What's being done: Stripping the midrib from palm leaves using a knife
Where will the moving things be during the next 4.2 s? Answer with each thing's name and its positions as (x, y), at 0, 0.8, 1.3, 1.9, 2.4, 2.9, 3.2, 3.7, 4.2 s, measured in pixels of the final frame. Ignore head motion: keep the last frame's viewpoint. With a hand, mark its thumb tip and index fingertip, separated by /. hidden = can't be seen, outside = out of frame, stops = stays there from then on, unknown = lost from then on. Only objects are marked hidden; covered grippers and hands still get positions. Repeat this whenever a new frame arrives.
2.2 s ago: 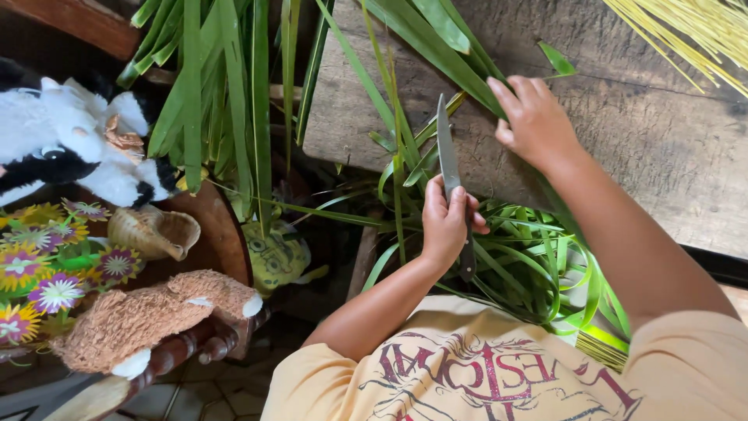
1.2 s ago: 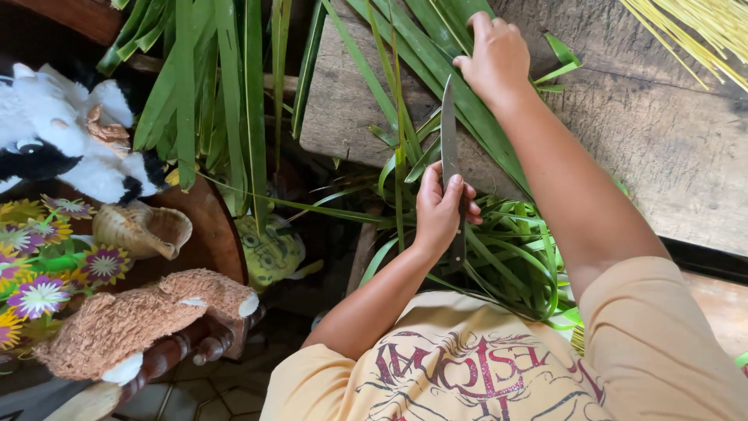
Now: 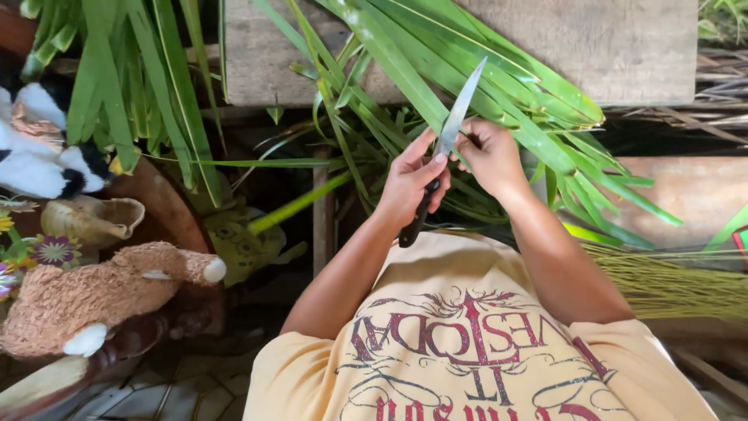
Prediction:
black-handled knife: (444, 146) (441, 145) (416, 126) (395, 125) (393, 121) (405, 120) (397, 117) (395, 111) (370, 105)
green palm leaf with midrib: (403, 76) (403, 80) (387, 79) (367, 88) (364, 90) (376, 90) (371, 89) (382, 95) (394, 111)
left hand: (442, 159)/(438, 125) (433, 154)/(431, 122) (417, 144)/(402, 112) (399, 135)/(383, 108) (396, 132)/(379, 106) (406, 134)/(389, 106) (400, 132)/(381, 103) (397, 128)/(378, 99) (377, 117)/(357, 88)
right hand: (453, 136)/(450, 138) (453, 146)/(453, 156) (442, 140)/(436, 139) (450, 139)/(441, 136) (448, 141)/(444, 141) (446, 135)/(443, 141) (440, 132)/(434, 133) (439, 136)/(437, 134) (433, 130)/(432, 132)

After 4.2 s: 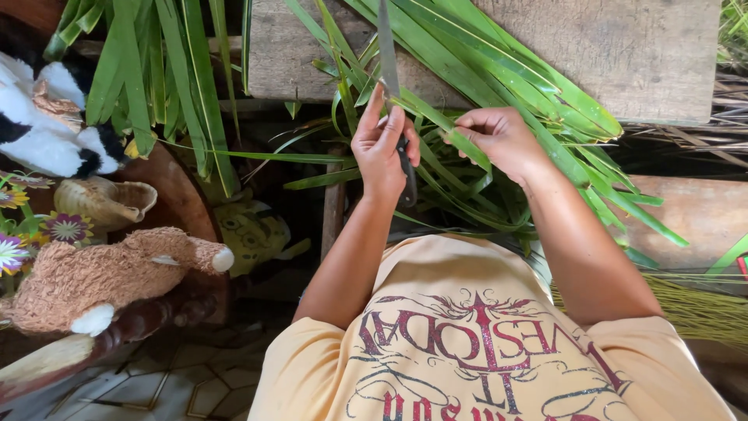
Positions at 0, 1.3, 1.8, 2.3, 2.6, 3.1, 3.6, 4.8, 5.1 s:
black-handled knife: (393, 99) (353, 102) (416, 126) (394, 106) (458, 144) (451, 137) (429, 117) (428, 111) (391, 97)
green palm leaf with midrib: (415, 108) (383, 102) (372, 69) (374, 79) (404, 66) (390, 78) (416, 100) (404, 93) (395, 95)
left hand: (399, 112)/(381, 83) (359, 106)/(347, 91) (415, 134)/(397, 106) (403, 118)/(391, 89) (456, 150)/(448, 113) (452, 139)/(446, 114) (428, 123)/(423, 102) (427, 121)/(420, 95) (397, 104)/(387, 79)
right hand: (451, 129)/(450, 131) (440, 132)/(429, 121) (444, 117)/(442, 123) (457, 139)/(456, 147) (471, 129)/(463, 127) (470, 130)/(469, 140) (471, 134)/(466, 145) (447, 127)/(435, 122) (450, 135)/(439, 128)

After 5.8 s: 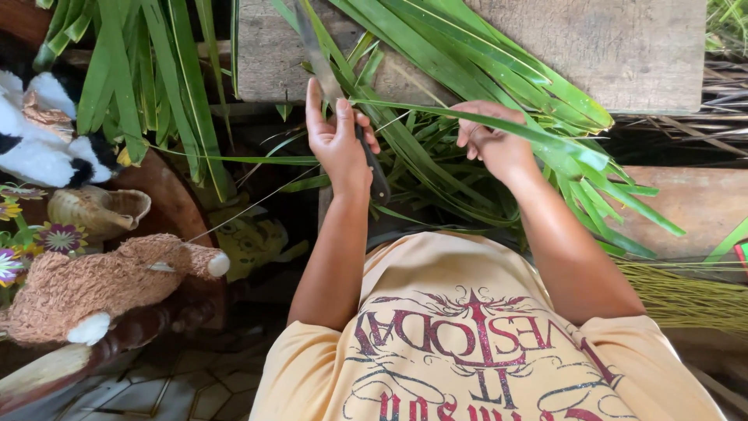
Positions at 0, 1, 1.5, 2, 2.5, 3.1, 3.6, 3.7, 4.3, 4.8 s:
black-handled knife: (338, 99) (388, 106) (420, 117) (455, 147) (400, 108) (417, 119) (342, 97) (351, 99) (422, 118) (453, 135)
green palm leaf with midrib: (421, 88) (375, 94) (410, 98) (426, 92) (395, 91) (412, 91) (363, 94) (490, 130) (489, 111) (475, 125)
left hand: (344, 103)/(318, 80) (394, 115)/(382, 88) (422, 128)/(418, 101) (455, 149)/(451, 119) (407, 117)/(400, 93) (417, 121)/(408, 92) (352, 101)/(330, 78) (361, 105)/(334, 77) (423, 135)/(423, 110) (444, 151)/(440, 108)
right hand: (461, 118)/(451, 111) (453, 169)/(447, 136) (466, 162)/(455, 158) (469, 137)/(473, 142) (470, 149)/(460, 150) (460, 145)/(456, 132) (479, 149)/(476, 138) (492, 138)/(492, 131) (477, 142)/(472, 147) (474, 129)/(463, 125)

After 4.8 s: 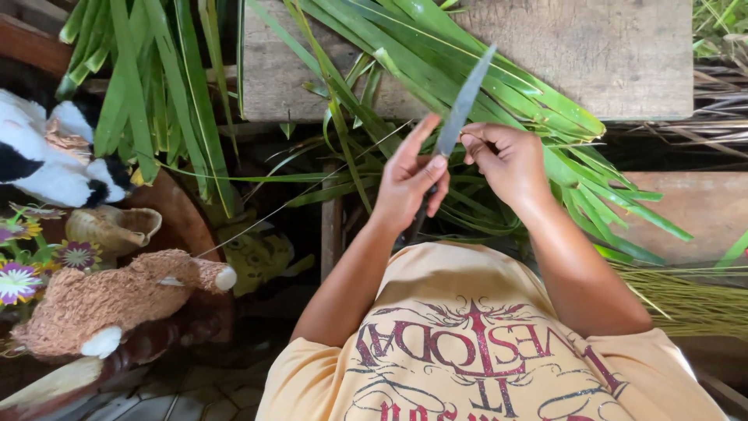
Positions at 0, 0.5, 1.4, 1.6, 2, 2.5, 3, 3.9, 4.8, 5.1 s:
black-handled knife: (445, 145) (398, 121) (439, 142) (458, 156) (393, 125) (410, 131) (410, 128) (563, 208) (444, 163) (410, 161)
green palm leaf with midrib: (467, 134) (467, 158) (504, 152) (506, 161) (515, 186) (547, 189) (598, 215) (670, 263) hidden hidden
left hand: (438, 160)/(432, 119) (400, 133)/(379, 91) (432, 156)/(412, 109) (456, 163)/(452, 127) (396, 129)/(377, 102) (413, 136)/(400, 108) (411, 136)/(392, 100) (565, 225)/(564, 213) (458, 171)/(455, 173) (422, 166)/(421, 170)
right hand: (466, 138)/(455, 134) (464, 156)/(454, 152) (484, 140)/(478, 141) (480, 141)/(472, 143) (478, 154)/(467, 152) (489, 153)/(483, 152) (529, 183)/(517, 189) (633, 254)/(618, 249) (509, 159)/(505, 153) (463, 92)/(465, 60)

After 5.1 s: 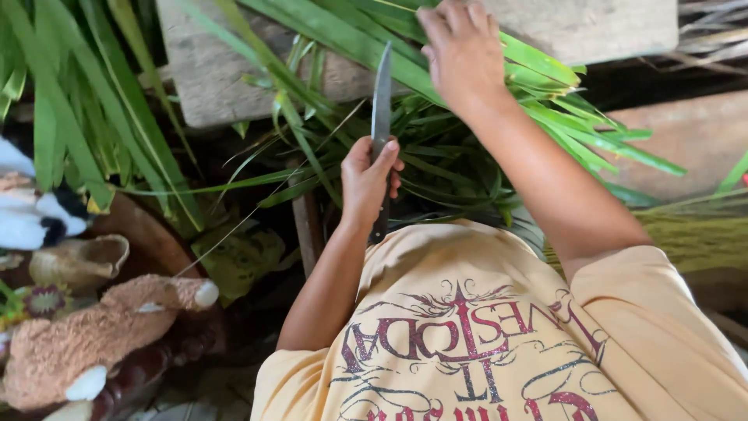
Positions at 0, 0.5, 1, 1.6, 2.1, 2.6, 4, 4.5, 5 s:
black-handled knife: (380, 140) (374, 128) (400, 134) (398, 136) (361, 116) (359, 115) (380, 124) (330, 116) (369, 119)
green palm leaf with midrib: hidden (427, 26) (364, 76) (360, 78) (341, 92) (336, 85) (343, 88) (322, 101) (334, 94)
left hand: (394, 144)/(394, 148) (380, 133)/(388, 122) (400, 139)/(390, 101) (391, 145)/(385, 114) (364, 134)/(346, 106) (360, 129)/(339, 102) (379, 138)/(361, 108) (336, 127)/(313, 101) (372, 135)/(354, 103)
right hand: (428, 52)/(424, 14) (451, 10)/(451, 9) (406, 114)/(411, 128) (413, 136)/(412, 151) (421, 152)/(413, 162) (432, 144)/(429, 157) (407, 130)/(402, 135) (418, 149)/(412, 153) (373, 118)/(377, 121)

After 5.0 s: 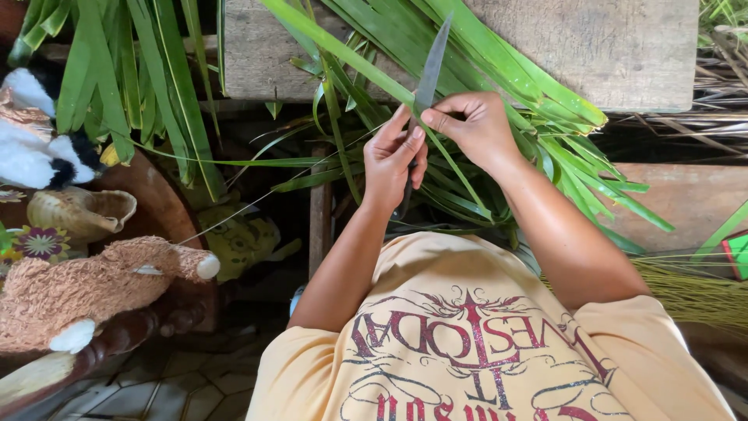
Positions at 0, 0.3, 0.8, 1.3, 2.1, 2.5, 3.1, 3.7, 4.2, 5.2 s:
black-handled knife: (420, 115) (388, 110) (418, 119) (451, 147) (396, 104) (414, 118) (444, 133) (430, 119) (457, 151) (440, 136)
green palm leaf with midrib: (392, 85) (375, 87) (390, 88) (430, 93) (394, 93) (405, 92) (423, 102) (419, 101) (425, 90) (423, 85)
left hand: (419, 131)/(409, 97) (394, 118)/(380, 91) (414, 128)/(417, 110) (452, 152)/(448, 118) (398, 116)/(385, 91) (415, 124)/(402, 98) (439, 138)/(432, 100) (423, 134)/(425, 107) (458, 152)/(454, 120) (441, 139)/(433, 112)
right hand: (423, 115)/(426, 118) (426, 117)/(428, 118) (436, 124)/(428, 92) (467, 131)/(463, 131) (448, 139)/(443, 139) (450, 129)/(432, 114) (456, 135)/(445, 125) (463, 153)/(456, 147) (472, 139)/(476, 143) (464, 136)/(464, 153)

